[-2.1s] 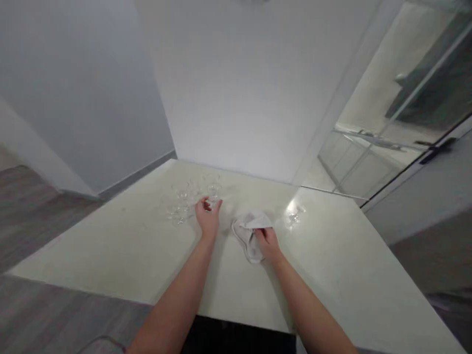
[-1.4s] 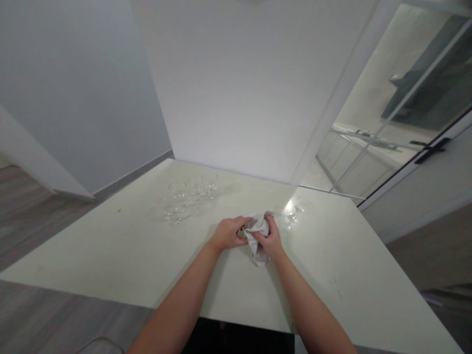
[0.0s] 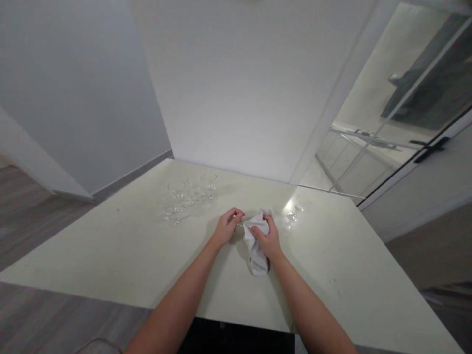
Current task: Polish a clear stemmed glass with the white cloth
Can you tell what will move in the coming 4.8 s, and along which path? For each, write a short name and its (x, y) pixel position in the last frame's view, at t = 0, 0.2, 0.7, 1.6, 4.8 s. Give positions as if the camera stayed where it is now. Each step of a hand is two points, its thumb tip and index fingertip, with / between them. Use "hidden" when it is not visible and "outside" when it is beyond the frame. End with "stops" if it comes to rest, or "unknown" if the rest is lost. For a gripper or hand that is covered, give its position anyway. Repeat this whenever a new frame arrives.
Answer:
white cloth: (256, 242) (256, 243) (254, 242) (255, 245) (260, 252)
clear stemmed glass: (250, 219) (250, 219) (248, 222) (249, 223) (252, 233)
left hand: (243, 215)/(245, 217) (244, 215)/(245, 218) (242, 216)/(244, 217) (244, 217)/(242, 226) (237, 219)/(239, 229)
right hand: (253, 228)/(259, 219) (255, 227)/(259, 219) (255, 225)/(259, 217) (252, 230)/(257, 220) (252, 234)/(255, 231)

